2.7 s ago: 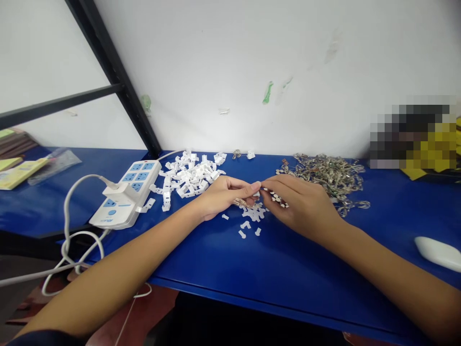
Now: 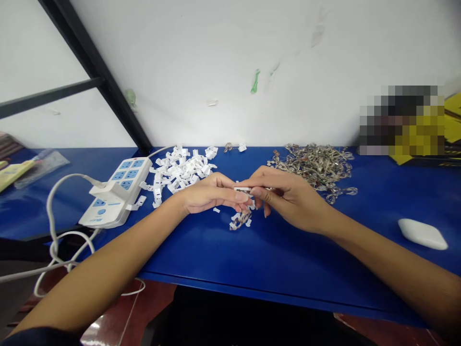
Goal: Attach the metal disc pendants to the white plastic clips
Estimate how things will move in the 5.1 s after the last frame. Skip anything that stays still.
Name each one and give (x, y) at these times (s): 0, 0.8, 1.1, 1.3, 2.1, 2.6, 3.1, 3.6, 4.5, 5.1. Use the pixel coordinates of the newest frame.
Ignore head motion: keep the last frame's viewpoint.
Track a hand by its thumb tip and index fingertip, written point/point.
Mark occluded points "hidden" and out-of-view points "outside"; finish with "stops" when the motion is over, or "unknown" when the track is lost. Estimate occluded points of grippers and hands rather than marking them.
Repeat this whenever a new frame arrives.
white plastic clip: (243, 189) (245, 179) (246, 179) (247, 178) (250, 176) (250, 175) (251, 176) (249, 176) (242, 177) (274, 158)
metal pendant with clasp: (243, 211) (249, 201) (250, 200) (250, 198) (245, 194) (245, 193) (241, 196) (237, 200) (233, 201) (279, 163)
left hand: (248, 200)/(253, 202) (251, 201)/(249, 202) (252, 201)/(252, 198) (255, 198)/(254, 195) (251, 188)/(257, 191) (250, 189)/(256, 190) (252, 190)/(255, 194) (251, 187)/(255, 181) (247, 177)/(258, 183) (282, 155)/(286, 167)
right hand: (253, 192)/(237, 191) (252, 187)/(254, 191) (251, 185)/(252, 191) (253, 184)/(254, 190) (262, 181)/(260, 181) (266, 183)/(262, 184) (263, 185)/(258, 186) (260, 189)/(255, 189) (264, 181)/(262, 183) (299, 149)/(293, 154)

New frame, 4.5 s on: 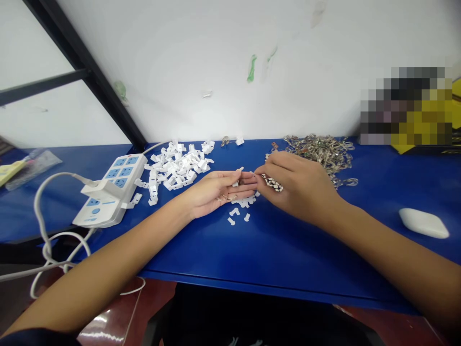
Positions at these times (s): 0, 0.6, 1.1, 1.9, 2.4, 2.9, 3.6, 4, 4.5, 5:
white plastic clip: (239, 171) (272, 150) (267, 157) (252, 170) (253, 178) (251, 172) (234, 149) (204, 161) hidden hidden
metal pendant with clasp: (230, 196) (277, 155) (277, 156) (245, 180) (247, 189) (250, 185) (264, 165) (326, 143) hidden hidden
left hand: (244, 172)/(255, 177) (280, 148)/(284, 159) (281, 160)/(280, 168) (252, 174)/(258, 176) (253, 181)/(253, 189) (251, 176)/(253, 183) (238, 155)/(235, 160) (206, 162)/(195, 162) (221, 154)/(223, 159) (232, 165)/(236, 172)
right hand: (261, 175)/(260, 177) (297, 140)/(292, 145) (290, 145)/(288, 149) (262, 176)/(264, 183) (257, 187)/(262, 193) (257, 181)/(258, 189) (276, 155)/(278, 160) (334, 138)/(334, 139) (256, 139)/(255, 137) (238, 143)/(244, 144)

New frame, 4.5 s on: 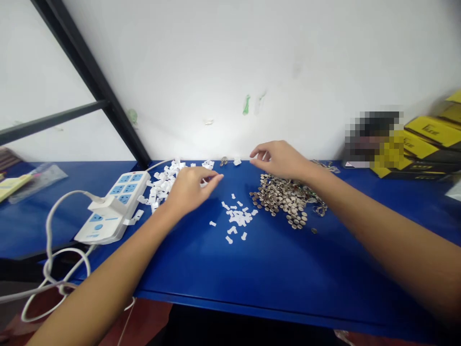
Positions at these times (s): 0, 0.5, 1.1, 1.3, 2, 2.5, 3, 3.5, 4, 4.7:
white plastic clip: (237, 161) (237, 161) (244, 198) (240, 194) (243, 204) (243, 205) (242, 199) (240, 197) (242, 200) (239, 195)
metal pendant with clasp: hidden hidden (229, 218) (224, 213) (226, 222) (223, 222) (227, 215) (244, 222) (248, 228) (244, 220)
left hand: (222, 176)/(223, 180) (232, 186)/(235, 192) (249, 200)/(250, 207) (245, 195)/(248, 202) (248, 199)/(251, 211) (248, 199)/(249, 211) (246, 189)/(247, 203) (251, 197)/(251, 208) (254, 204)/(253, 215) (249, 198)/(253, 202)
right hand: (253, 162)/(252, 160) (237, 164)/(242, 165) (251, 206)/(242, 194) (253, 200)/(248, 197) (254, 204)/(248, 202) (255, 206)/(257, 211) (251, 211)/(248, 204) (253, 207)/(253, 211) (252, 207)/(253, 209) (258, 200)/(248, 198)

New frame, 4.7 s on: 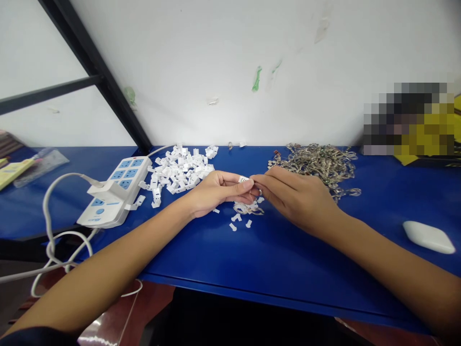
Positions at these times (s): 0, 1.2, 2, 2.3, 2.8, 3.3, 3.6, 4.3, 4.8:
white plastic clip: (244, 180) (248, 197) (249, 180) (249, 179) (250, 181) (251, 179) (251, 180) (249, 171) (252, 180)
metal pendant with clasp: (249, 207) (242, 229) (243, 204) (243, 201) (244, 198) (244, 199) (244, 202) (245, 198) (241, 212)
left hand: (255, 183)/(259, 188) (251, 220)/(258, 220) (254, 197)/(260, 194) (255, 196)/(260, 193) (256, 196)/(260, 192) (255, 194)/(261, 195) (254, 194)/(261, 197) (253, 185)/(260, 189) (255, 192)/(256, 198)
right hand: (265, 186)/(254, 184) (260, 193)/(250, 202) (253, 187)/(254, 195) (258, 189)/(258, 195) (262, 183)/(261, 188) (263, 185)/(258, 186) (263, 187)/(260, 187) (268, 186)/(254, 180) (262, 190)/(255, 187)

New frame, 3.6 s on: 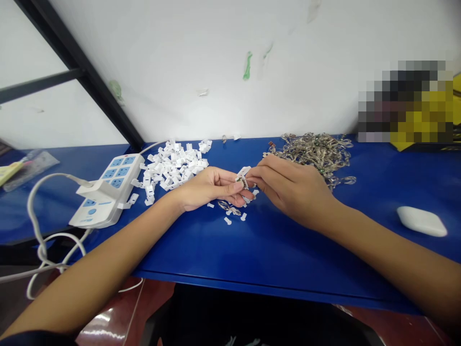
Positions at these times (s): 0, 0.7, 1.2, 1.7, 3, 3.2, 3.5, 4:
white plastic clip: (243, 173) (240, 164) (244, 172) (246, 177) (223, 161) (224, 163) (229, 161) hidden
metal pendant with clasp: (237, 195) (237, 192) (234, 206) (220, 204) (223, 185) (222, 187) (225, 184) (256, 167)
small white plastic tab: hidden hidden hidden hidden (239, 198) (252, 181) (260, 169) (262, 163)
left hand: (246, 187)/(254, 190) (245, 177)/(253, 182) (247, 185)/(249, 191) (252, 179)/(262, 187) (228, 159)/(240, 161) (231, 161)/(242, 163) (236, 159)/(247, 161) (262, 144)/(272, 148)
right hand: (255, 179)/(253, 179) (260, 178)/(245, 173) (254, 183)/(248, 180) (248, 185)/(249, 192) (239, 201)/(244, 209) (254, 182)/(255, 188) (263, 170)/(263, 177) (262, 164)/(265, 170)

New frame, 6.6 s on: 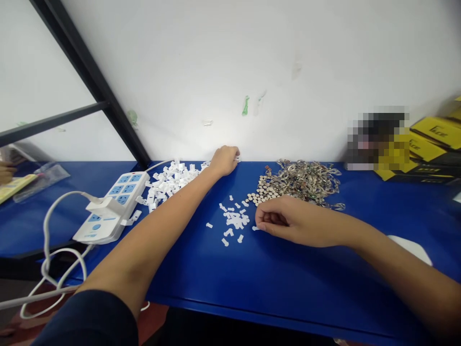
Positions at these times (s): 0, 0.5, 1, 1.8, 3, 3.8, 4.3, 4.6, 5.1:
white plastic clip: (237, 159) (240, 184) (242, 201) (248, 217) (240, 193) (240, 205) (235, 211) (238, 216) (247, 206)
metal pendant with clasp: (225, 176) (232, 200) (234, 218) (236, 235) (234, 212) (252, 228) (249, 234) (246, 242) (236, 232)
left hand: (235, 161)/(239, 156) (242, 186)/(247, 181) (245, 205)/(248, 196) (250, 223)/(251, 222) (243, 191)/(243, 202) (254, 211)/(250, 220) (246, 217)/(251, 218) (246, 232)/(250, 232) (250, 218)/(256, 223)
right hand: (261, 225)/(266, 232) (251, 219)/(255, 225) (250, 229)/(252, 235) (252, 215)/(255, 220) (251, 211)/(247, 213) (248, 218)/(248, 219) (250, 213)/(232, 209) (249, 213)/(235, 218) (247, 201)/(248, 210)

